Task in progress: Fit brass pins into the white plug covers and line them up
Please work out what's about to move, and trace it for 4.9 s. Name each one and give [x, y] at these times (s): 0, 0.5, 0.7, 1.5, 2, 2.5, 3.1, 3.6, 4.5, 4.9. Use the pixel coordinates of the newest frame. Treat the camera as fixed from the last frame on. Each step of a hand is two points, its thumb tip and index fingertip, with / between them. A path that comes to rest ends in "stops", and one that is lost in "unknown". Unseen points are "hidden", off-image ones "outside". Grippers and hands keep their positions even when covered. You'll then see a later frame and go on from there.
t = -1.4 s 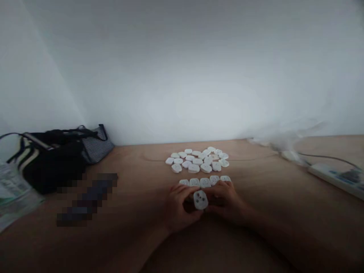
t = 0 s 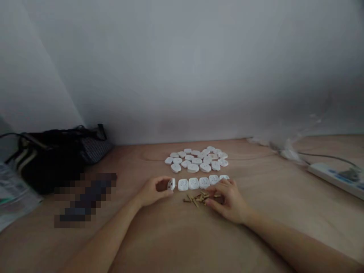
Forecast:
white plug cover: [183, 184] [183, 184] [185, 181] [207, 197] [207, 198] [206, 200] [206, 202] [207, 196] [206, 200] [204, 203]
brass pin: hidden hidden hidden hidden [191, 198] [198, 200] [202, 202] [203, 196] [202, 199] [199, 203]
left hand: [173, 192]/[174, 179] [184, 189]/[188, 176] [185, 188]/[188, 173] [186, 207]/[191, 199] [186, 197]/[187, 200] [196, 199]/[200, 201] [199, 207]/[207, 207] [191, 197]/[200, 190] [191, 194]/[195, 197] [195, 196]/[201, 197]
right hand: [209, 201]/[207, 194] [210, 201]/[208, 194] [210, 201]/[208, 192] [210, 210]/[206, 192] [211, 209]/[206, 192] [210, 212]/[204, 193] [208, 214]/[203, 195] [208, 208]/[206, 191] [209, 211]/[205, 193] [207, 217]/[201, 196]

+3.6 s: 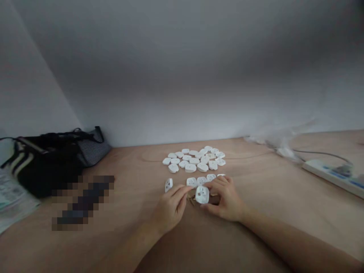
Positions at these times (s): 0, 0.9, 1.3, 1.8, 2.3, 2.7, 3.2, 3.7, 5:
white plug cover: [202, 195] [201, 198] [199, 202] [200, 203] [201, 202] [198, 201] [199, 202] stops
brass pin: [199, 195] [198, 198] [196, 202] hidden hidden hidden hidden hidden hidden
brass pin: hidden hidden hidden hidden hidden hidden [210, 194] [204, 200] [205, 202]
left hand: [187, 197]/[197, 189] [188, 194]/[192, 196] [191, 196]/[197, 196] [197, 197]/[200, 197] [204, 225]/[201, 189] [203, 214]/[200, 191] [204, 219]/[200, 194] [204, 217]/[200, 193] [208, 221]/[202, 194]
right hand: [204, 207]/[203, 191] [205, 210]/[201, 192] [204, 215]/[198, 195] [202, 218]/[197, 196] [203, 217]/[199, 194] [211, 218]/[208, 196] [215, 199]/[215, 201] [207, 202]/[209, 204] [206, 219]/[202, 197]

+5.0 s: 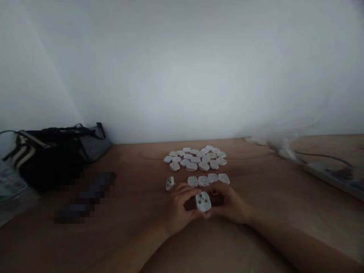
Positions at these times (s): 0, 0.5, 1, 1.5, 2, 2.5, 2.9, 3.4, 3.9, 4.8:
white plug cover: [203, 201] [206, 190] [181, 179] stops
white plug cover: [193, 181] [193, 181] [193, 181] [193, 181] [196, 180] [206, 200] [205, 199] [203, 202] stops
brass pin: hidden hidden hidden hidden hidden [195, 196] [196, 198] [199, 199] [201, 202] [201, 199]
left hand: [209, 219]/[203, 193] [201, 218]/[199, 189] [198, 233]/[198, 200] [197, 234]/[198, 201] [190, 206]/[194, 198] [193, 201]/[197, 202] [193, 197]/[196, 201] [196, 198]/[201, 197] [199, 204]/[205, 203] [199, 203]/[198, 193]
right hand: [207, 218]/[204, 196] [208, 200]/[207, 185] [181, 186]/[181, 174] [192, 192]/[190, 177] [196, 189]/[198, 177] [208, 212]/[206, 195] [207, 212]/[203, 192] [203, 216]/[199, 195] stops

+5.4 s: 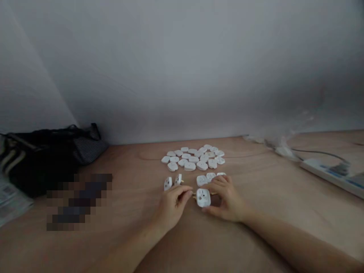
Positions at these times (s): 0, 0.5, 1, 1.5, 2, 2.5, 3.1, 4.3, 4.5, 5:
brass pin: hidden hidden hidden hidden hidden hidden [208, 191] [202, 198] [203, 199] [204, 200]
left hand: [191, 193]/[195, 192] [188, 195]/[191, 199] [194, 194]/[198, 193] [199, 197]/[201, 195] [200, 201]/[203, 191] [205, 216]/[203, 191] [205, 217]/[201, 191] [204, 212]/[200, 189] [205, 212]/[201, 189] [206, 213]/[203, 190]
right hand: [205, 211]/[201, 191] [205, 207]/[203, 189] [202, 213]/[199, 192] [200, 217]/[197, 192] [201, 214]/[200, 190] [205, 221]/[203, 192] [212, 191]/[211, 193] [207, 198]/[207, 200] [207, 201]/[207, 194] [205, 214]/[201, 190]

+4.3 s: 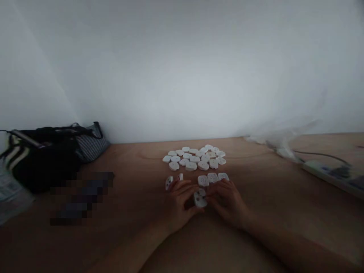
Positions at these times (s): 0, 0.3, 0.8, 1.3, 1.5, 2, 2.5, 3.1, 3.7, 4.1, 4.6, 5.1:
white plug cover: [200, 198] [201, 199] [203, 200] [203, 195] [202, 179] [190, 178] stops
white plug cover: [203, 180] [203, 180] [203, 180] [203, 180] [203, 180] [203, 180] [203, 188] [204, 192] [203, 194] [202, 196] stops
left hand: [205, 212]/[201, 189] [206, 211]/[202, 189] [207, 213]/[204, 190] [203, 211]/[195, 185] [199, 214]/[194, 214] [200, 217]/[196, 216] [199, 209]/[203, 192] [195, 201]/[197, 203] [195, 197]/[196, 197] [195, 197]/[197, 199] [202, 203]/[198, 188] [204, 211]/[200, 188]
right hand: [208, 198]/[208, 200] [208, 200]/[208, 194] [206, 214]/[202, 190] [205, 204]/[204, 188] [202, 185]/[202, 174] [194, 185]/[193, 173] [203, 194]/[202, 184] [206, 199]/[203, 187] [204, 204]/[203, 187] [203, 206]/[203, 190] [202, 210]/[199, 191] [203, 214]/[198, 190]

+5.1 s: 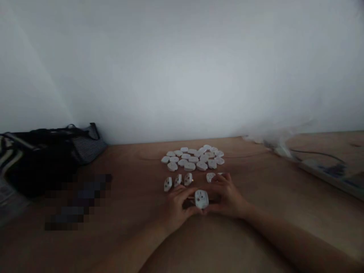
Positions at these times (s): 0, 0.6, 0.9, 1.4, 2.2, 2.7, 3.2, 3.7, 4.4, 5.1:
white plug cover: [201, 199] [204, 196] [202, 198] [201, 201] [201, 199] [200, 199] [198, 196] [199, 197] [201, 197] [205, 181]
brass pin: hidden [190, 196] [194, 193] [199, 197] hidden hidden hidden hidden hidden hidden
brass pin: hidden hidden hidden hidden hidden hidden [209, 193] [204, 197] [203, 197] hidden
left hand: [203, 212]/[199, 189] [188, 194]/[190, 197] [190, 193]/[194, 191] [196, 198]/[201, 196] [203, 216]/[200, 187] [203, 211]/[200, 189] [200, 206]/[197, 188] [204, 208]/[200, 190] [203, 208]/[199, 189] [201, 209]/[202, 197]
right hand: [202, 215]/[197, 191] [206, 211]/[202, 190] [204, 212]/[199, 193] [203, 216]/[197, 195] [203, 213]/[198, 190] [207, 213]/[203, 189] [213, 192]/[212, 193] [207, 199]/[210, 200] [205, 219]/[201, 184] [205, 187]/[205, 177]

